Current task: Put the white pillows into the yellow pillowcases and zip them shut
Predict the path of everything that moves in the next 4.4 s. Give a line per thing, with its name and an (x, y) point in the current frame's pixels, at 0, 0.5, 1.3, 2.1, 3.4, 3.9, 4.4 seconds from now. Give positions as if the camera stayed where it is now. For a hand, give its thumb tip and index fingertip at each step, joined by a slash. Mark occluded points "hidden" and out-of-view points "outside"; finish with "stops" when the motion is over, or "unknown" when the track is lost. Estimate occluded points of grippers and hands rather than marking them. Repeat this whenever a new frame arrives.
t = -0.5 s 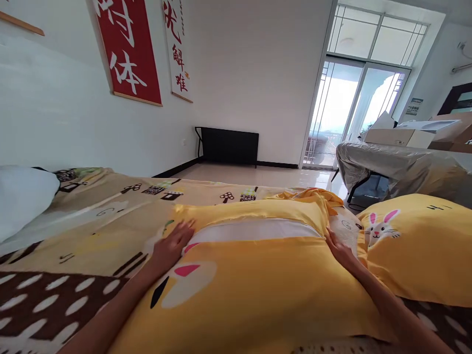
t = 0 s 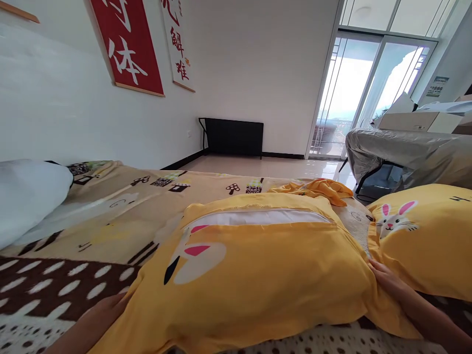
white pillow in yellow rabbit pillowcase: (262, 261) (264, 278) (269, 264) (265, 263) (260, 261) (262, 245) (263, 232)
right hand: (363, 257)/(356, 259) (390, 285)/(390, 282) (310, 245)/(313, 252) (334, 235)/(327, 225) unknown

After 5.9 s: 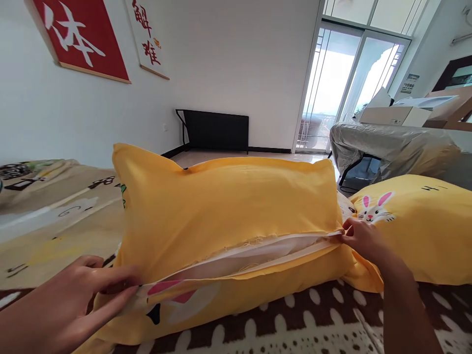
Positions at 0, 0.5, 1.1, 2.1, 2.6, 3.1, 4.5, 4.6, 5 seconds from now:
white pillow in yellow rabbit pillowcase: (236, 246) (238, 245) (257, 238) (260, 236) (253, 238) (250, 238) stops
left hand: (136, 286)/(137, 297) (151, 274)/(148, 295) (188, 232)/(185, 231) (344, 229)/(346, 236) (338, 232)/(341, 232) (330, 228)/(337, 235) (326, 230)/(326, 231) (326, 229)/(327, 231) (328, 227)/(332, 230)
right hand: (342, 234)/(343, 234) (333, 231)/(336, 238) (350, 240)/(356, 246) (342, 228)/(349, 239) (335, 230)/(339, 236) (333, 228)/(337, 238) (330, 228)/(334, 238) (330, 227)/(330, 231) (332, 229)/(327, 227)

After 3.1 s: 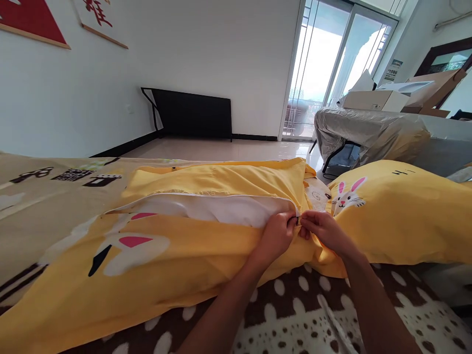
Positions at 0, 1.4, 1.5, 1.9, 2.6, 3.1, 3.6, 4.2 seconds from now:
left hand: (296, 220)/(303, 227) (293, 222)/(293, 224) (292, 222)/(294, 223) (293, 220)/(298, 222) (295, 221)/(297, 222) (290, 238)/(295, 235) (290, 224)/(289, 226) (292, 220)/(296, 220)
right hand: (298, 221)/(302, 231) (296, 220)/(300, 231) (296, 220)/(296, 223) (298, 221)/(294, 219) (301, 221)/(302, 222) (301, 217)/(302, 217) (302, 215)/(303, 216) (297, 218)/(299, 221)

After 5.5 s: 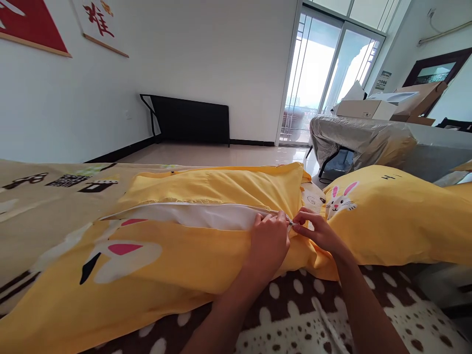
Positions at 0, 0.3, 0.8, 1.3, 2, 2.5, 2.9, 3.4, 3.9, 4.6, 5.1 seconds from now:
white pillow in yellow rabbit pillowcase: (199, 241) (200, 241) (201, 241) (204, 239) (205, 240) (207, 242) (209, 241) (206, 241) (200, 243) (202, 248) (203, 248)
left hand: (284, 222)/(286, 227) (282, 219)/(283, 223) (274, 216)/(275, 222) (274, 218)/(278, 225) (259, 215)/(261, 225) (253, 220)/(253, 230) (244, 221)/(243, 233) (245, 232)/(243, 244) (242, 239)/(242, 251) (234, 249)/(236, 259) (226, 248)/(226, 257)
right hand: (293, 226)/(295, 229) (294, 225)/(295, 229) (295, 224)/(297, 228) (283, 221)/(278, 216) (285, 222)/(279, 224) (274, 229)/(268, 225) (275, 229)/(268, 227) (275, 230)/(273, 224) (257, 244)/(250, 246) (252, 253)/(242, 250) (253, 253)/(244, 250)

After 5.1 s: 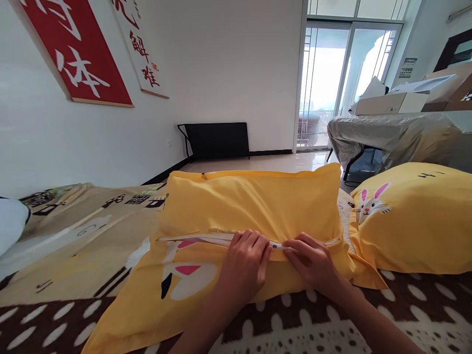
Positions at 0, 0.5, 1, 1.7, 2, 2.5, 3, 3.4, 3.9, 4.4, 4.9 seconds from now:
white pillow in yellow rabbit pillowcase: (249, 246) (249, 247) (245, 250) (237, 247) (239, 246) (241, 247) (239, 247) stops
left hand: (267, 245)/(267, 254) (252, 244)/(255, 251) (249, 252)/(259, 258) (249, 245)/(254, 252) (244, 242)/(246, 250) (239, 243)/(240, 251) (228, 246)/(230, 259) (219, 246)/(220, 258) (222, 248)/(223, 262) (212, 245)/(210, 258) (209, 246)/(203, 261)
right hand: (289, 251)/(282, 248) (289, 251)/(280, 249) (288, 248)/(281, 250) (259, 248)/(261, 251) (250, 247)/(261, 251) (249, 246)/(259, 251) (243, 249)/(245, 252) (246, 247)/(248, 254) (236, 252)/(230, 249) (239, 251)/(237, 258) (239, 253)/(236, 258)

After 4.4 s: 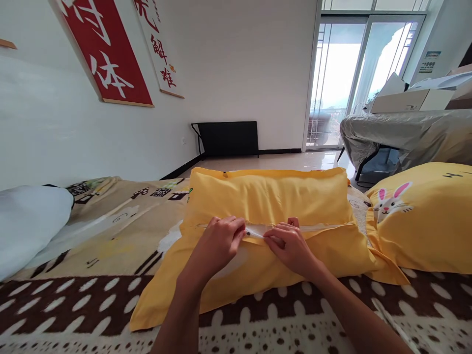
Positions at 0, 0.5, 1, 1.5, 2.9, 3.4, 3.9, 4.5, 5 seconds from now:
left hand: (244, 230)/(242, 241) (240, 231)/(237, 243) (236, 226)/(236, 238) (232, 224)/(235, 231) (211, 227)/(211, 235) (206, 226)/(204, 235) (199, 225)/(197, 233) (194, 228)/(191, 233) (216, 237)/(224, 228)
right hand: (266, 237)/(264, 243) (266, 239)/(263, 244) (247, 229)/(246, 235) (239, 228)/(239, 233) (238, 233)/(238, 235) (238, 235)/(241, 238) (239, 235)/(242, 238) (240, 236)/(242, 239) (241, 229)/(251, 240)

